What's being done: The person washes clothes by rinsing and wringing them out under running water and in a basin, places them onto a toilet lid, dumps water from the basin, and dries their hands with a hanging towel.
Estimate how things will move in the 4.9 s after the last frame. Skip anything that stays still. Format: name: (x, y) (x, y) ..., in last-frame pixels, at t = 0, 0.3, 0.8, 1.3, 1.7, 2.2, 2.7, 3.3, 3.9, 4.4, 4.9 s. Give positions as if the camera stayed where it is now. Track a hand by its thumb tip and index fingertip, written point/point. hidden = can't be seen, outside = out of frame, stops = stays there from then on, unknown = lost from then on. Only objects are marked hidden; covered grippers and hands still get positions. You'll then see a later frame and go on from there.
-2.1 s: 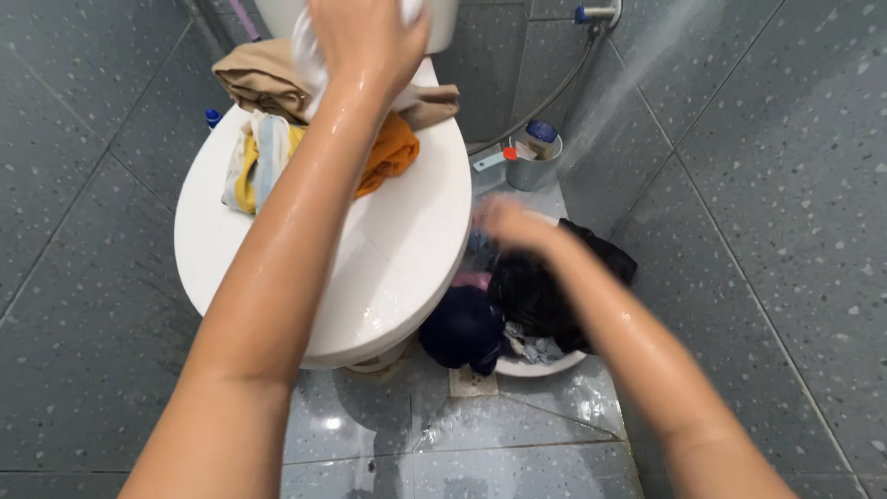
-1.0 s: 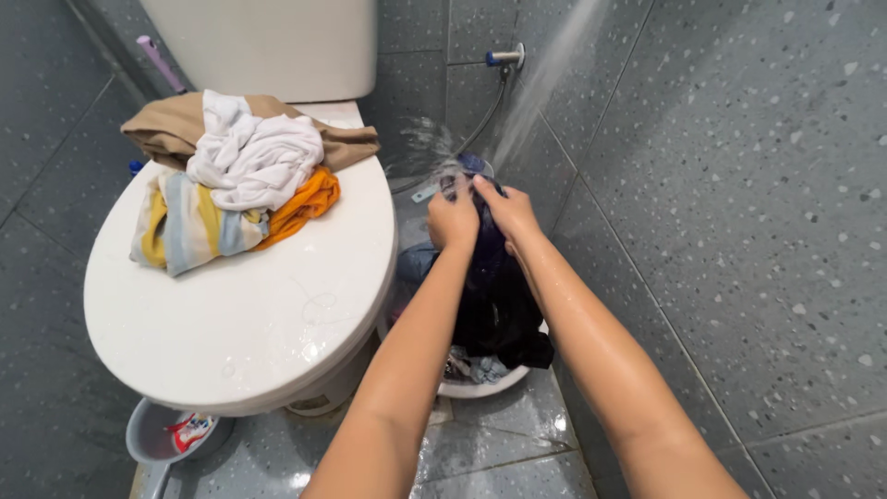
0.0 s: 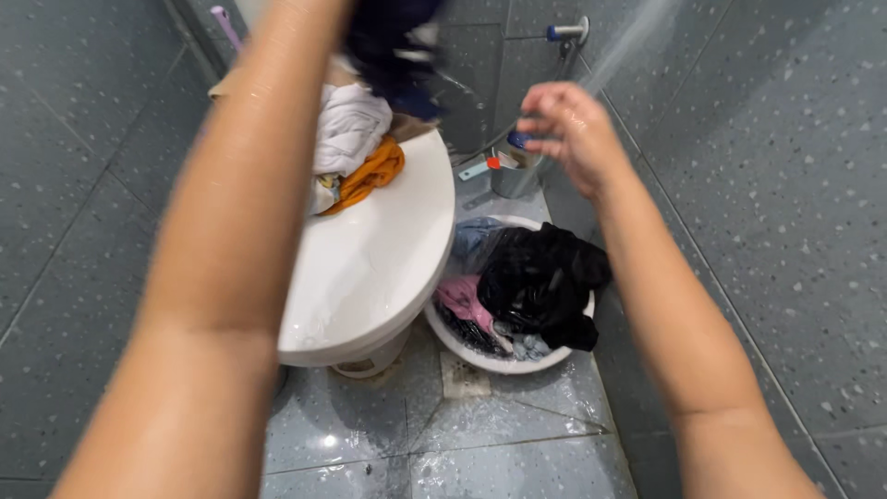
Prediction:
navy blue bra: (395, 49) (342, 120) (328, 102) stops
black garment: (541, 281) (541, 281) (541, 314) (512, 279) (519, 275) (557, 226) (567, 133) (618, 132) (556, 192) (522, 129) (533, 94)
left hand: outside (351, 73)/(332, 57) (534, 249)/(515, 229) (496, 300)/(469, 277) (491, 309)/(470, 291) (536, 145)/(522, 137) outside (530, 167)/(511, 158) (542, 194)/(542, 153) (467, 126)/(485, 121) (522, 87)/(550, 110)
right hand: (551, 100)/(542, 91) (479, 278)/(476, 267) (519, 275)/(522, 256) (513, 312)/(513, 259) (499, 344)/(505, 276) (523, 296)/(582, 246) (605, 140)/(589, 146) (668, 104)/(655, 97) (612, 221)/(567, 175) (606, 89)/(575, 75) (576, 67)/(561, 62)

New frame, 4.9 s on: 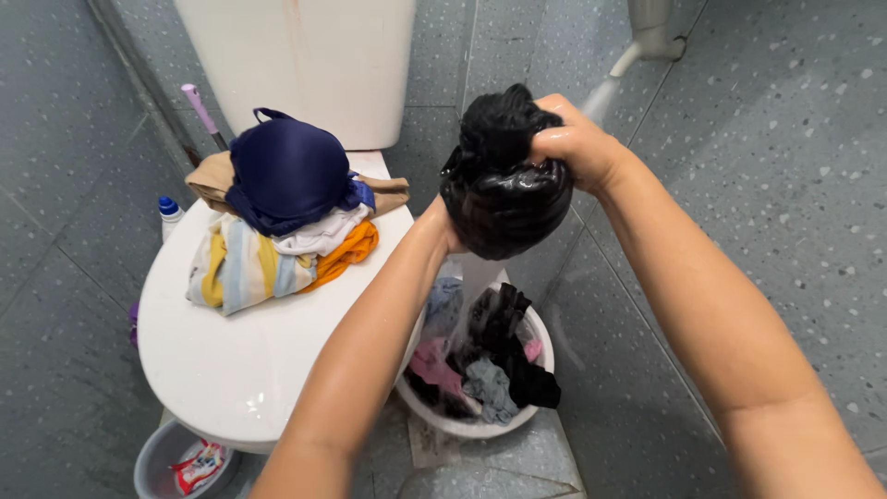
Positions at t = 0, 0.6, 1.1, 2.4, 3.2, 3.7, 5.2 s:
black garment: (506, 180) (287, 83) (266, 179) (282, 202) stops
small pale blue garment with navy trim: (489, 388) (489, 388) (489, 388) (489, 388) (499, 233) (492, 246) (369, 297)
pink garment: (434, 367) (434, 367) (434, 367) (434, 367) (434, 367) (434, 367) (476, 363)
left hand: (490, 161)/(517, 182) (215, 65)/(236, 88) (202, 188)/(217, 176) (474, 181)/(463, 165) (504, 232)/(485, 238) (500, 241)/(499, 250) (455, 334)/(431, 312)
right hand: (540, 153)/(527, 147) (384, 47)/(352, 62) (346, 138)/(348, 155) (495, 362)/(511, 369) (507, 219)/(489, 227) (497, 240)/(479, 242) (538, 284)/(537, 276)

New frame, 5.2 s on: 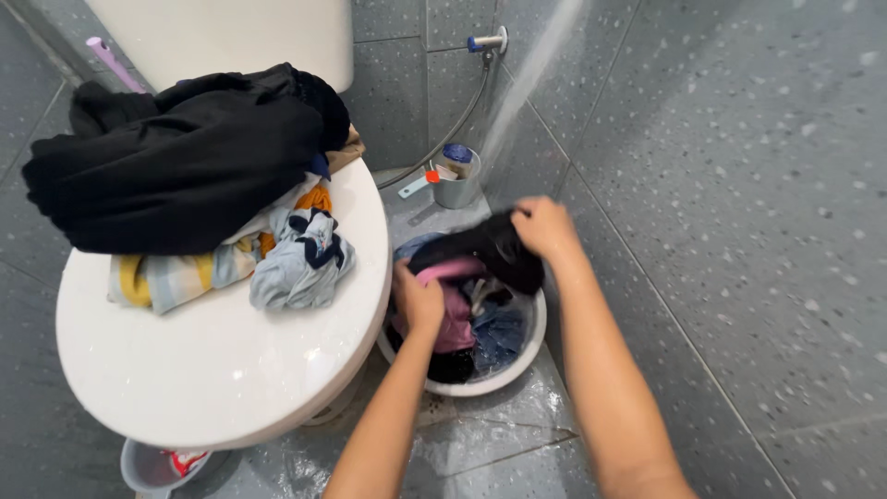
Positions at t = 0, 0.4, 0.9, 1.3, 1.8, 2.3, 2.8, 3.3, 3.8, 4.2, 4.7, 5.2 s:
pink garment: (452, 308) (454, 311) (448, 317) (453, 311) (485, 245) (495, 216) (427, 175) (301, 215) (309, 217) stops
black garment: hidden hidden hidden hidden hidden hidden hidden hidden hidden (493, 301) (472, 288) (461, 309)
left hand: (432, 275)/(404, 255) (466, 311)/(444, 277) (444, 323)/(435, 297) (458, 360)/(408, 308) (458, 220)/(469, 219) (449, 181)/(481, 172) (389, 120)/(401, 135) (245, 249)/(248, 215) (301, 251)/(269, 182) (472, 315)/(460, 276) (457, 349)/(443, 310) (442, 350)/(440, 316)
right hand: (517, 214)/(516, 205) (458, 292)/(471, 260) (454, 333)/(452, 296) (464, 270)/(457, 272) (529, 239)/(517, 272) (537, 184)/(500, 181) (443, 159)/(417, 151) (340, 168)/(363, 164) (458, 251)/(459, 209) (450, 289)/(443, 274) (468, 353)/(478, 291) (491, 341)/(479, 306)

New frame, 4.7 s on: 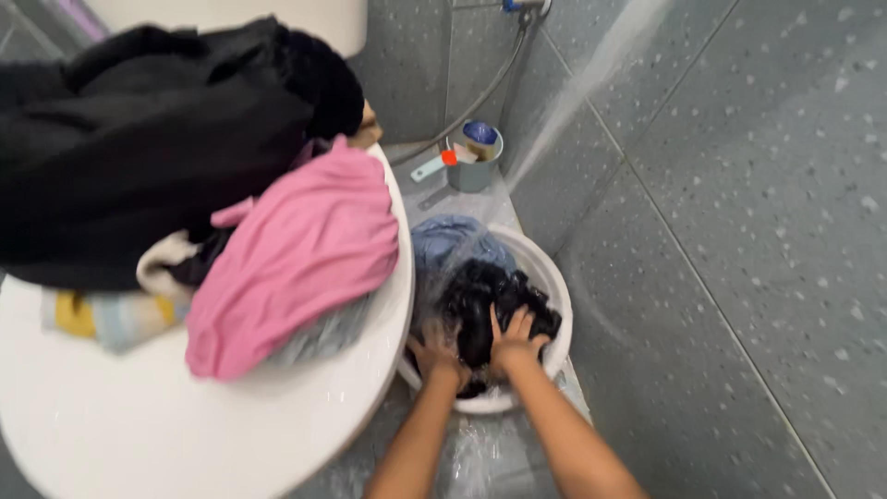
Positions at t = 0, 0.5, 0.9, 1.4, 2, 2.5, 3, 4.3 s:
black garment: (488, 308) (476, 332) (602, 209) (567, 215) (528, 261) (590, 253) (568, 171) (126, 99)
left hand: (469, 376)/(455, 330) (454, 377)/(452, 337) (499, 316)/(453, 276) (523, 150)/(549, 154) (476, 203)/(482, 195) (545, 203)/(559, 199) (518, 134)/(545, 142) (396, 66)/(396, 19)
right hand: (482, 380)/(494, 310) (507, 367)/(495, 327) (740, 213)/(738, 162) (484, 342)/(518, 296) (535, 328)/(533, 304) (677, 194)/(614, 174) (626, 95)/(567, 92) (468, 238)/(463, 239)

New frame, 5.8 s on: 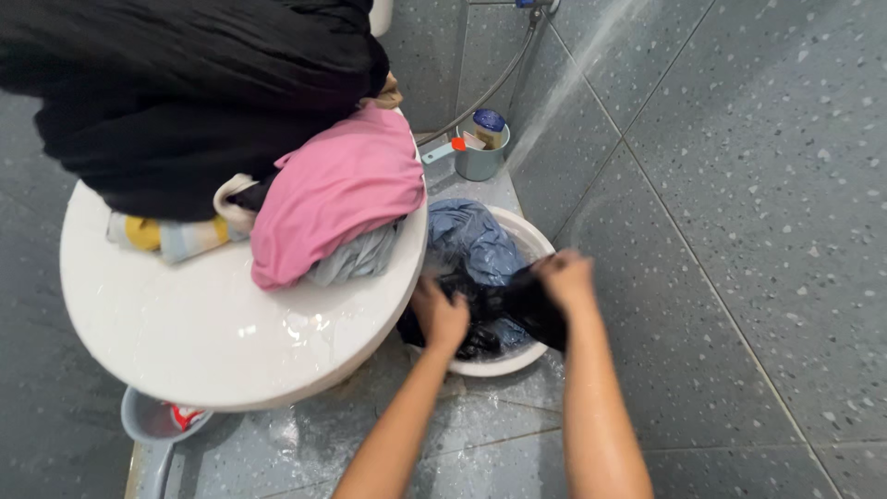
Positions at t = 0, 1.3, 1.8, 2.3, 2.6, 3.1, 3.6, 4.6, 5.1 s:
black garment: (516, 305) (516, 244) (504, 244) (469, 95) (297, 157) (319, 159) stops
black garment: hidden (483, 349) (483, 349) (483, 349) (483, 349) (483, 349) (477, 301) (518, 242) (552, 172)
left hand: (460, 288)/(427, 271) (505, 257)/(496, 227) (489, 230)/(500, 214) (445, 124)/(395, 49) (254, 199)/(257, 173) (492, 242)/(497, 195) (482, 356)/(448, 284) (472, 207)/(494, 205) (528, 128)/(537, 115)
right hand: (538, 264)/(551, 264) (570, 242)/(546, 256) (536, 232)/(535, 237) (531, 27)/(530, 40) (294, 93)/(354, 33) (465, 272)/(468, 262) (494, 274)/(484, 267) (564, 219)/(537, 212) (563, 146)/(546, 136)

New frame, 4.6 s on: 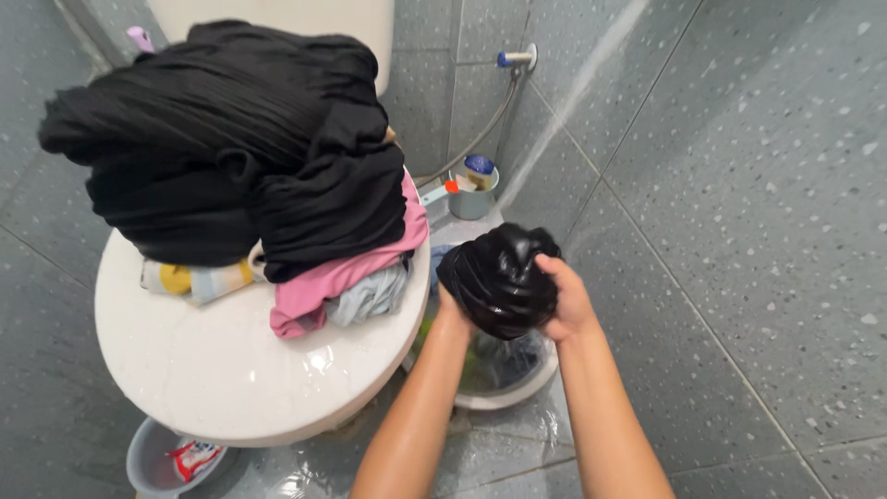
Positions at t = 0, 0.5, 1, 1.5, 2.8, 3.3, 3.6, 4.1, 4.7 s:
black garment: (502, 280) (525, 217) (237, 71) (268, 79) stops
denim-blue garment: (510, 358) (510, 358) (510, 358) (510, 358) (490, 316) (480, 314) (478, 314) (485, 317) (595, 143)
left hand: (458, 249)/(479, 247) (504, 177)/(512, 166) (136, 69)/(131, 63) (172, 15)/outside (462, 320)/(440, 278) (455, 373)/(449, 327) (453, 377)/(447, 342) (471, 331)/(467, 321) (524, 327)/(448, 276)
right hand: (542, 257)/(517, 252) (532, 195)/(517, 187) (341, 50)/(337, 28) (473, 176)/(483, 175) (516, 279)/(533, 255) (476, 343)/(496, 304) (484, 350)/(497, 312) (483, 352)/(480, 299) (752, 40)/outside

